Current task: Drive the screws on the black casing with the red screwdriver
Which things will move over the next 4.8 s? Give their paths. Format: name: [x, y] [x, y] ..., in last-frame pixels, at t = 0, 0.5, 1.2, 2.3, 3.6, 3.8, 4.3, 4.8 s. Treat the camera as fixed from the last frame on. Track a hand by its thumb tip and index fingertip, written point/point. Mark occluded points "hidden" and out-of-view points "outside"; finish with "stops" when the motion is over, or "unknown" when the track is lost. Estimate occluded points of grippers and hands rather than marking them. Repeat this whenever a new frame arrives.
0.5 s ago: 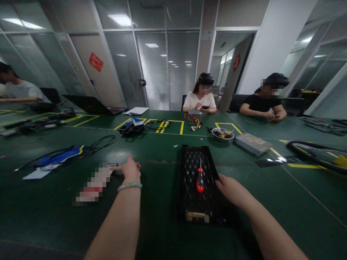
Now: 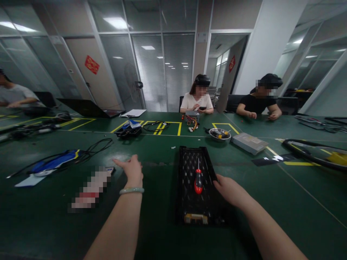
black plastic casing: [199, 185] [199, 184] [198, 183] [226, 193] [318, 206] [337, 212] stops
red-handled screwdriver: [198, 181] [198, 181] [198, 181] [225, 189] [340, 215] [344, 212] stops
small brown circuit board: [196, 218] [196, 218] [196, 218] [238, 240] outside outside stops
left hand: [137, 156]/[114, 161] [146, 155]/[124, 155] [180, 167]/[178, 164] [181, 166]/[180, 165] [181, 169]/[181, 169] [182, 169]/[182, 171] [199, 190]/[202, 191] [192, 204]/[203, 203]
right hand: [214, 180]/[211, 180] [215, 180]/[211, 180] [215, 180]/[212, 181] [247, 192]/[249, 197] [322, 174]/[332, 179] [238, 165]/[239, 159] [188, 192]/[181, 181] [187, 197]/[175, 190]

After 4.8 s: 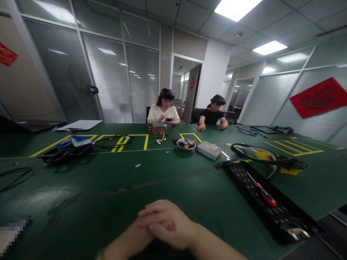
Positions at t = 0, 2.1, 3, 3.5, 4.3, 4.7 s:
black plastic casing: [262, 196] [262, 196] [258, 192] [225, 207] [236, 191] [246, 194]
red-handled screwdriver: [265, 195] [264, 195] [263, 195] [225, 208] [231, 189] [252, 196]
left hand: [161, 231]/[173, 225] [154, 194]/[158, 190] [155, 197]/[159, 193] stops
right hand: [152, 229]/[136, 225] [274, 232]/[282, 217] [261, 214]/[263, 216] [215, 241]/[210, 232] [241, 219]/[238, 215] [256, 228]/[254, 223]

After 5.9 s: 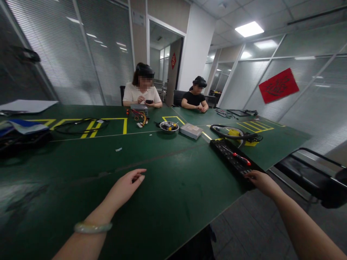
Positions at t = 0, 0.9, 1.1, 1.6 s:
right hand: [248, 178]/[243, 178] [250, 180]/[247, 179] [251, 181]/[249, 181] [250, 181]/[252, 183]

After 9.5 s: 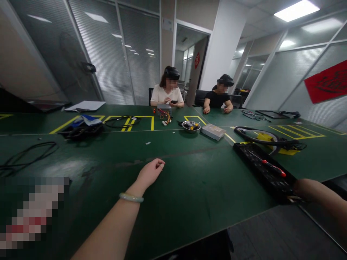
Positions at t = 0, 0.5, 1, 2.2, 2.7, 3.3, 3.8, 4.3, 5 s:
black plastic casing: hidden hidden hidden hidden hidden [183, 175] [172, 170] stops
red-handled screwdriver: hidden hidden hidden hidden hidden [186, 171] [177, 164] stops
small brown circuit board: hidden hidden hidden hidden hidden [184, 188] [174, 181] stops
left hand: [164, 165]/[164, 165] [163, 165]/[164, 165] [164, 166]/[163, 165] [164, 165]/[164, 165] [163, 166]/[165, 165] [161, 159]/[159, 156] [155, 163]/[152, 153] stops

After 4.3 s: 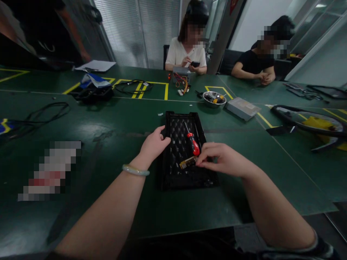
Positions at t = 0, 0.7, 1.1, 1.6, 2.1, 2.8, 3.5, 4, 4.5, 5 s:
small brown circuit board: [189, 162] [189, 162] [189, 162] [189, 162] [189, 162] [189, 162] [190, 162] [192, 160] [191, 161] [189, 182]
left hand: [167, 139]/[164, 127] [168, 139]/[164, 128] [167, 139]/[165, 128] [168, 139]/[165, 128] [168, 139]/[165, 128] [168, 139]/[165, 128] [189, 168]/[186, 163] [185, 156]/[187, 159] [185, 152]/[187, 155] [175, 138]/[177, 138]
right hand: [201, 164]/[198, 165] [195, 183]/[198, 184] [194, 177]/[196, 183] [196, 177]/[197, 184] [192, 177]/[197, 182] [199, 148]/[196, 149] [210, 153]/[205, 152] [204, 154]/[199, 152] [200, 163]/[196, 158] [199, 183]/[194, 178]

